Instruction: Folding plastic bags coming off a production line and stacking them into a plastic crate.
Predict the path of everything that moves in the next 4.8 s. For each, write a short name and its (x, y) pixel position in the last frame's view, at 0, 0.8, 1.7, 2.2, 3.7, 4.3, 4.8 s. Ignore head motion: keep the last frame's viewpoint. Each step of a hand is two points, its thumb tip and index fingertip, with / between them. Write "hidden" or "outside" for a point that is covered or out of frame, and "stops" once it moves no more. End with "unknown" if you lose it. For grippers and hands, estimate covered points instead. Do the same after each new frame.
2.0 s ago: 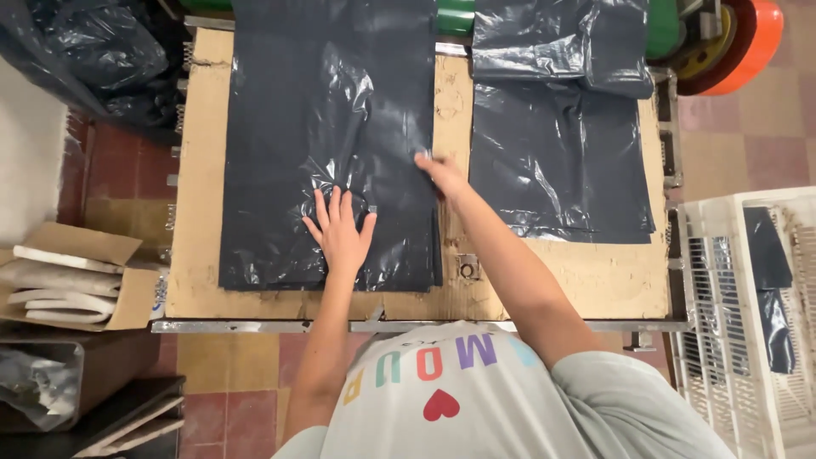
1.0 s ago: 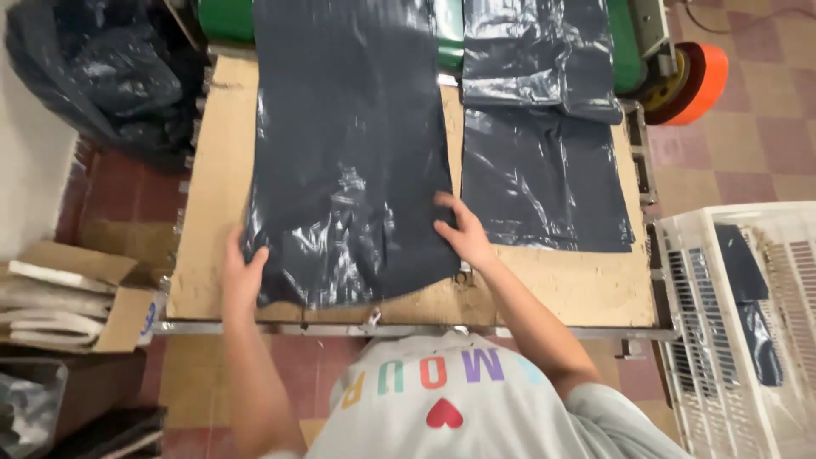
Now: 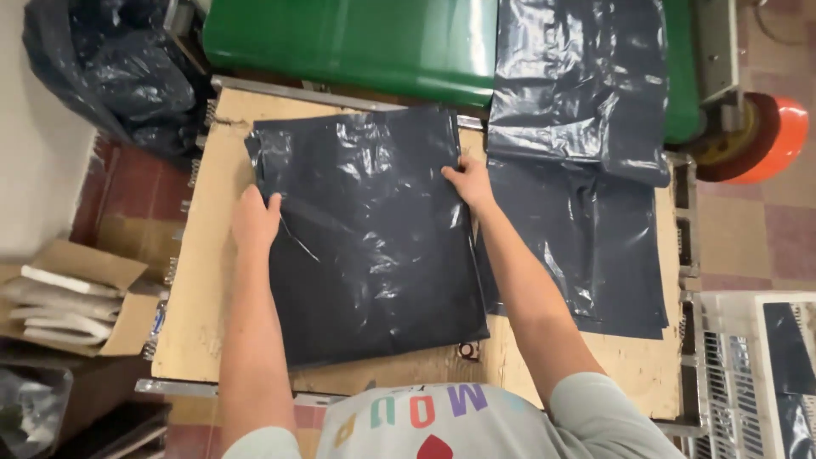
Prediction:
black plastic bag bundle: (367, 236) (365, 231) (363, 285) (371, 292) (337, 306) stops
black plastic bag bundle: (580, 159) (580, 159) (580, 159) (580, 159) (583, 225) (579, 199) (651, 357)
left hand: (276, 194)/(259, 195) (399, 251)/(390, 228) (252, 221)/(279, 225) (337, 258)/(319, 235) (289, 295)/(274, 293) (547, 334)/(543, 287) outside/(523, 441)
right hand: (443, 170)/(449, 166) (413, 150)/(437, 151) (458, 293)/(466, 289) (418, 268)/(409, 253) (594, 315)/(598, 311) (658, 269)/(667, 253) outside/(771, 448)

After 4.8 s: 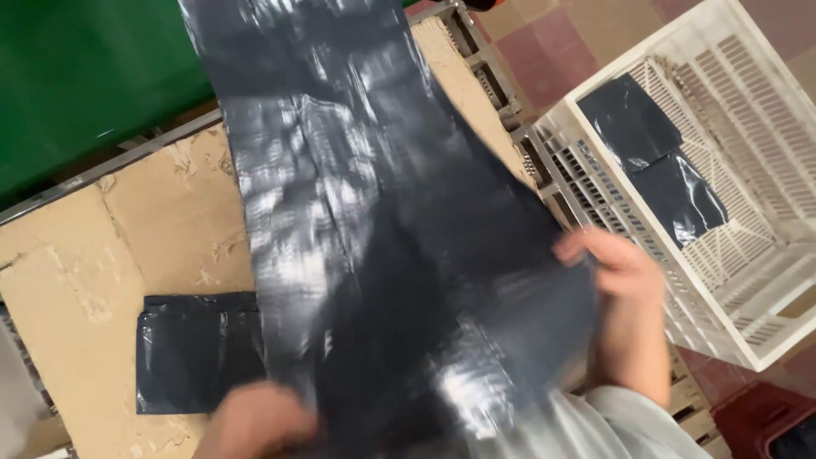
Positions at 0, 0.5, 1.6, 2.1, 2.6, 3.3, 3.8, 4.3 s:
black plastic bag bundle: (395, 242) (343, 189) (349, 157) (368, 208) (377, 211) (388, 221) (428, 219) (440, 216)
left hand: (331, 415)/(322, 385) (130, 181)/(174, 156) (399, 193)/(383, 163) (253, 196)/(294, 186) (363, 212)/(336, 188) (390, 305)/(382, 306) (370, 215)/(369, 219) (395, 208)/(379, 204)
right hand: (589, 271)/(562, 242) (470, 76)/(472, 70) (362, 46)/(371, 23) (450, 191)/(450, 182) (382, 187)/(371, 166) (407, 302)/(387, 273) (472, 256)/(467, 260) (479, 253)/(480, 251)

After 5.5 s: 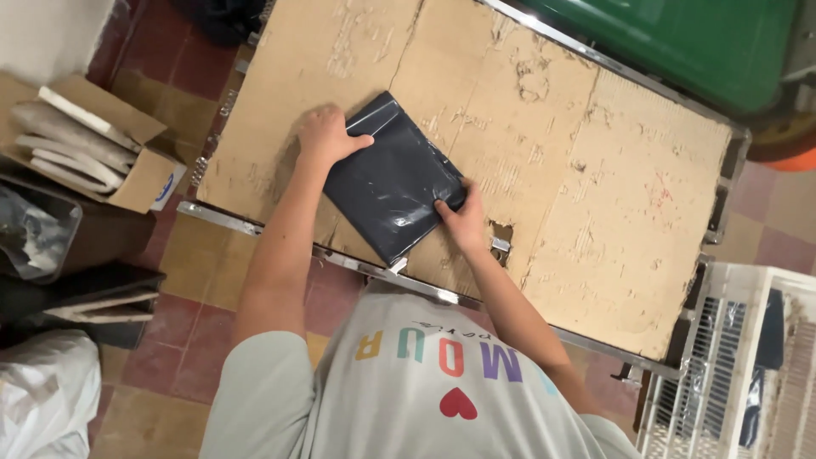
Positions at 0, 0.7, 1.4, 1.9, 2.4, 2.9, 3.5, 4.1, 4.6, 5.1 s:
black plastic bag bundle: (389, 182) (583, 258) (790, 407) (716, 396) hidden hidden hidden hidden hidden hidden
black plastic bag bundle: (391, 176) (585, 252) (800, 411) (723, 398) (760, 401) stops
black plastic bag bundle: hidden hidden hidden hidden hidden hidden outside outside (449, 133) (437, 79)
left hand: (371, 139)/(340, 120) (610, 228)/(613, 146) (651, 319)/(647, 321) (611, 305)/(607, 305) (533, 243)/(532, 244) (455, 97)/(455, 96) outside (416, 18)/(383, 41) (335, 203)/(323, 172) (342, 129)/(303, 122)
right hand: (436, 204)/(455, 185) (604, 289)/(605, 275) (814, 444)/(809, 442) (708, 424)/(708, 428) (729, 300)/(759, 303) (595, 162)/(594, 158) (666, 64)/(636, 73) (530, 169)/(529, 163) (487, 257)/(491, 240) (512, 132)/(524, 132)

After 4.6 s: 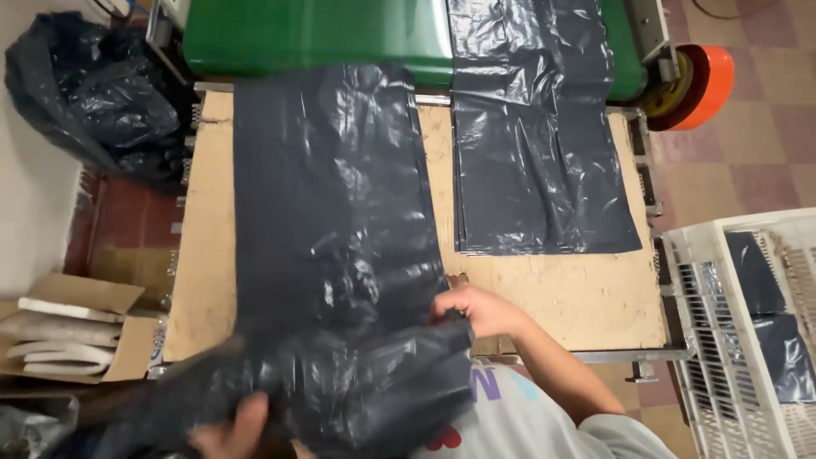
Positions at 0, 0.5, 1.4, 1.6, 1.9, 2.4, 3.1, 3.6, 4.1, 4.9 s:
black plastic bag bundle: (338, 261) (342, 192) (338, 213) (338, 212) (338, 211) (340, 253) (348, 263) (351, 280) (371, 272) (342, 260)
left hand: (268, 354)/(251, 329) (278, 262)/(244, 268) (382, 236)/(368, 209) (385, 227)/(366, 198) (356, 207)/(351, 196) (233, 228)/(248, 234) (352, 280)/(329, 243) (346, 360)/(337, 360) (312, 282)/(301, 278) (589, 219)/(583, 184)
right hand: (437, 336)/(435, 317) (425, 208)/(441, 199) (412, 213)/(416, 181) (401, 147)/(409, 109) (388, 135)/(394, 105) (437, 260)/(421, 256) (378, 257)/(381, 215) (358, 368)/(345, 336) (427, 292)/(426, 289) (614, 152)/(626, 153)

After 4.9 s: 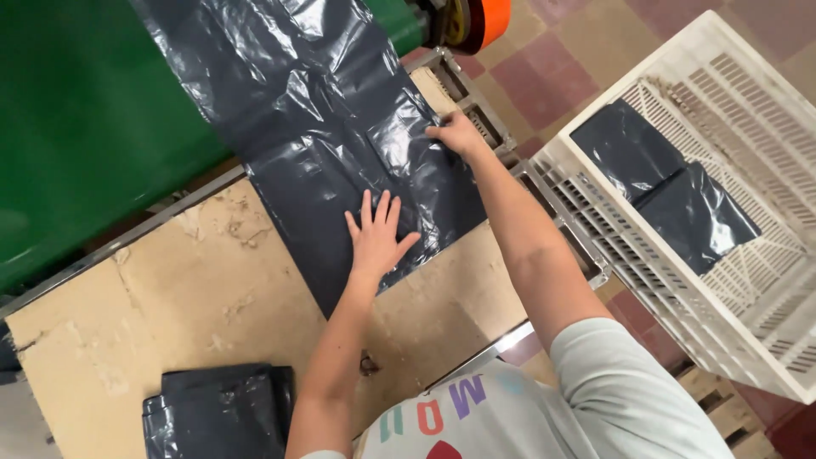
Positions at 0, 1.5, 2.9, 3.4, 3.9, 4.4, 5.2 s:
black plastic bag bundle: (334, 134) (329, 254) (353, 264) (369, 270) (366, 270) (402, 291) (444, 275)
left hand: (419, 236)/(397, 201) (143, 257)/(195, 232) (318, 246)/(306, 230) (281, 270)/(255, 273) (351, 333)/(315, 301) (408, 311)/(407, 318) (408, 278)/(400, 266)
right hand: (424, 132)/(443, 119) (434, 159)/(445, 163) (423, 234)/(414, 214) (461, 240)/(447, 242) (392, 243)/(395, 204) (437, 353)/(428, 346) (485, 279)/(493, 268)

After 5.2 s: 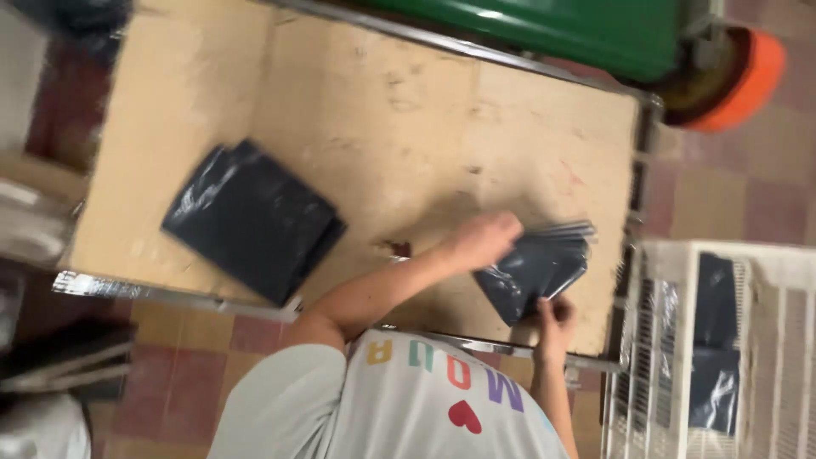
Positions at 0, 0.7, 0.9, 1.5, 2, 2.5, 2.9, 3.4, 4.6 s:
black plastic bag bundle: (255, 221) (273, 222) (272, 224) (267, 227) (307, 253) (549, 295) (799, 375) (688, 296) hidden
black plastic bag bundle: (535, 268) (451, 273) (387, 283) (239, 229) (310, 258) (603, 326) outside (714, 303) (709, 333)
left hand: (507, 245)/(513, 231) (194, 210)/(189, 203) (206, 206)/(200, 195) (202, 197)/(184, 191) (279, 224)/(273, 197) (494, 272)/(491, 243) (535, 306)/(532, 306) (481, 295)/(476, 294) (284, 180)/(281, 180)
right hand: (541, 297)/(552, 295) (510, 267)/(523, 253) (447, 254)/(463, 231) (311, 245)/(325, 226) (332, 255)/(365, 197) (601, 350)/(610, 339) (808, 416)/outside (686, 315)/(687, 317) (454, 230)/(481, 213)

